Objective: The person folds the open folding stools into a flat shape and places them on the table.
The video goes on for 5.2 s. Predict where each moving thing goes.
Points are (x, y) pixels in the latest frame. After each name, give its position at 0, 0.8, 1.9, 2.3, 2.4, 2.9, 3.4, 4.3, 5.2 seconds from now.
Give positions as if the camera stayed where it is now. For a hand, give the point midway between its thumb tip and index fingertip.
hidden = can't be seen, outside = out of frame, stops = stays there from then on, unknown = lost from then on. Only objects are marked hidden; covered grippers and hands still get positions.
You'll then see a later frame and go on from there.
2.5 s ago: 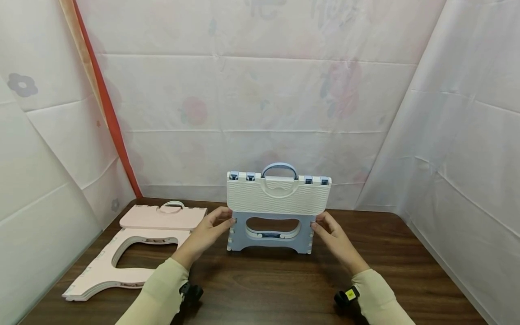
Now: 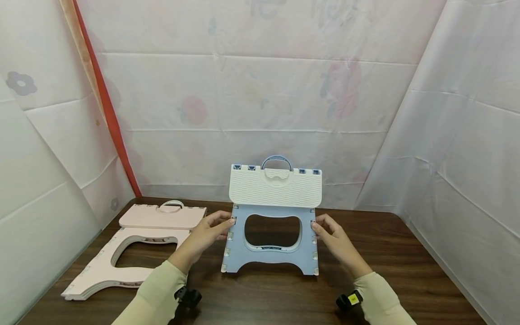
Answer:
blue and white folding stool: (273, 217) (272, 220) (272, 228) (273, 228) (273, 228) (273, 231) (274, 233) (275, 236) (280, 238)
left hand: (227, 220) (227, 222) (228, 225) (228, 225) (228, 226) (229, 228) (228, 231) (229, 236) (235, 237)
right hand: (306, 225) (305, 227) (303, 230) (303, 231) (303, 231) (302, 234) (302, 235) (303, 239) (309, 241)

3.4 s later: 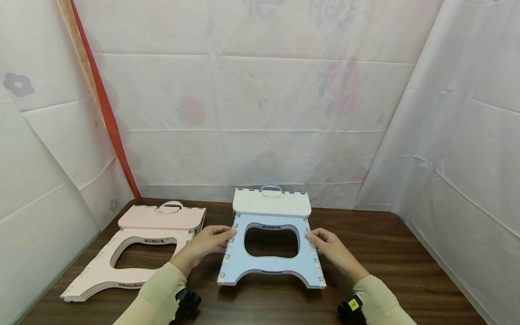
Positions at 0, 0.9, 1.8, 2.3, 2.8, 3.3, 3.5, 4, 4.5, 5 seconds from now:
blue and white folding stool: (272, 235) (273, 238) (279, 240) (287, 239) (299, 239) (311, 241) (319, 243) (332, 245) (345, 247) (354, 249)
left hand: (227, 233) (228, 237) (235, 239) (243, 239) (254, 238) (267, 240) (274, 241) (287, 244) (299, 245) (308, 248)
right hand: (300, 237) (301, 241) (307, 243) (315, 243) (327, 241) (339, 244) (346, 245) (359, 248) (372, 251) (383, 254)

